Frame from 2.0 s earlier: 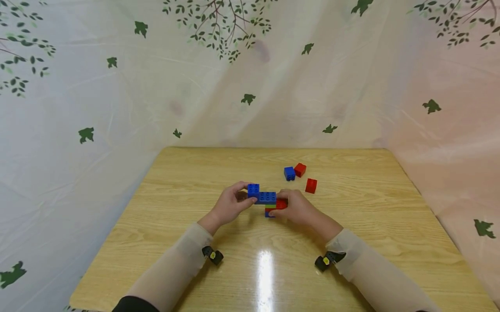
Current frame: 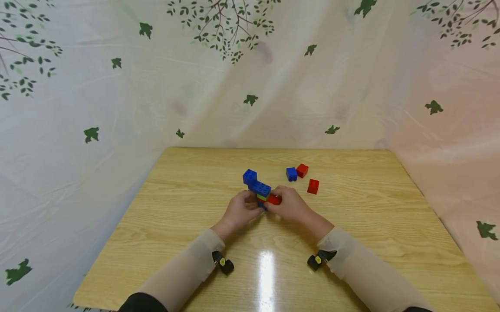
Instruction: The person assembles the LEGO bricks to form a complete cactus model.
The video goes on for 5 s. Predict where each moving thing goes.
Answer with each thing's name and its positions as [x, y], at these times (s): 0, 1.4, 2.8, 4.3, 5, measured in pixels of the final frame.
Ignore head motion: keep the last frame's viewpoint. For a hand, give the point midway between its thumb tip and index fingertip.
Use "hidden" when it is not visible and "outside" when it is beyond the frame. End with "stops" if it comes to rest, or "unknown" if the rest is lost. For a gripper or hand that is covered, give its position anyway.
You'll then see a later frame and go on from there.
lime green LEGO brick: hidden hidden [294, 212] [277, 200] [270, 202]
right hand: [266, 202] [276, 204] [294, 213] [278, 200] [271, 203]

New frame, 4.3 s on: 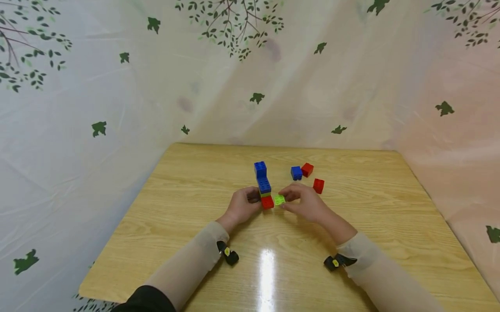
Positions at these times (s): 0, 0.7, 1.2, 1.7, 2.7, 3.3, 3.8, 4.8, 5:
lime green LEGO brick: [279, 200] [272, 202] [269, 203] stops
right hand: [280, 200] [272, 203] [270, 205] [269, 206] [269, 206] [285, 194] [304, 183] [317, 185] [317, 186]

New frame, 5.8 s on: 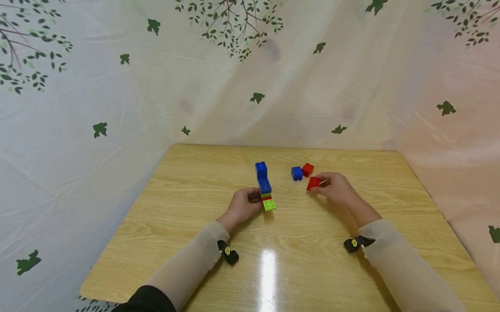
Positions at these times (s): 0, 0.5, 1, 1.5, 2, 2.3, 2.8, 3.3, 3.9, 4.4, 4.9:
red square LEGO brick: [314, 184] [303, 185] [296, 189] [289, 192] [282, 197] [277, 202] [272, 205] stops
right hand: [313, 184] [303, 185] [296, 189] [289, 192] [282, 196] [277, 201] [272, 205] [270, 206] [270, 206] [270, 205] [282, 200]

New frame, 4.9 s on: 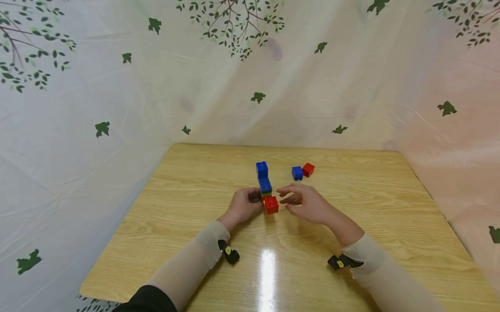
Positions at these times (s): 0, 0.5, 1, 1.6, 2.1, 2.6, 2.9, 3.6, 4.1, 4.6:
right hand: [282, 199] [300, 178] [309, 170] [312, 165] [309, 166] [312, 166] [312, 168] [312, 169] [309, 165] [300, 166]

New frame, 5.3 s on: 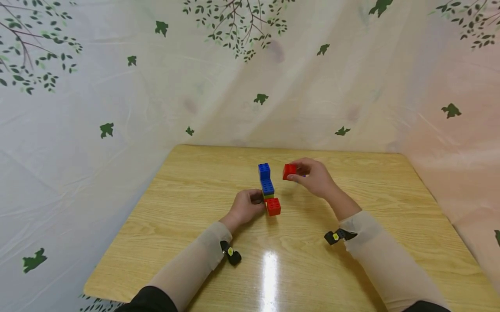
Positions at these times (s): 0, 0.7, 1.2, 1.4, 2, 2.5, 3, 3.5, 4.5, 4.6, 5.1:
red square LEGO brick: [290, 172] [278, 174] [272, 178] stops
right hand: [289, 171] [278, 173] [273, 177] [271, 179] [270, 179] [271, 178] [271, 178] [271, 180] [292, 170] [294, 169] [301, 167]

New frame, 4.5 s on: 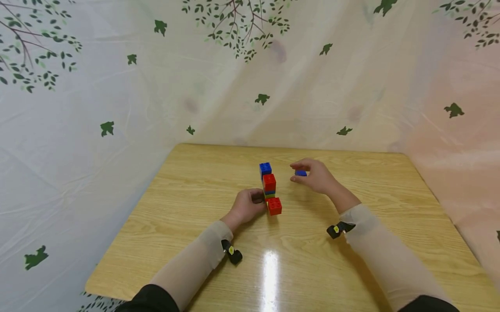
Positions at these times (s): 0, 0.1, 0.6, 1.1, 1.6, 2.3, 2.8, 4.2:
right hand: [291, 172] [294, 171] [301, 169] [300, 172] [306, 169] [304, 169] [305, 170] [296, 161]

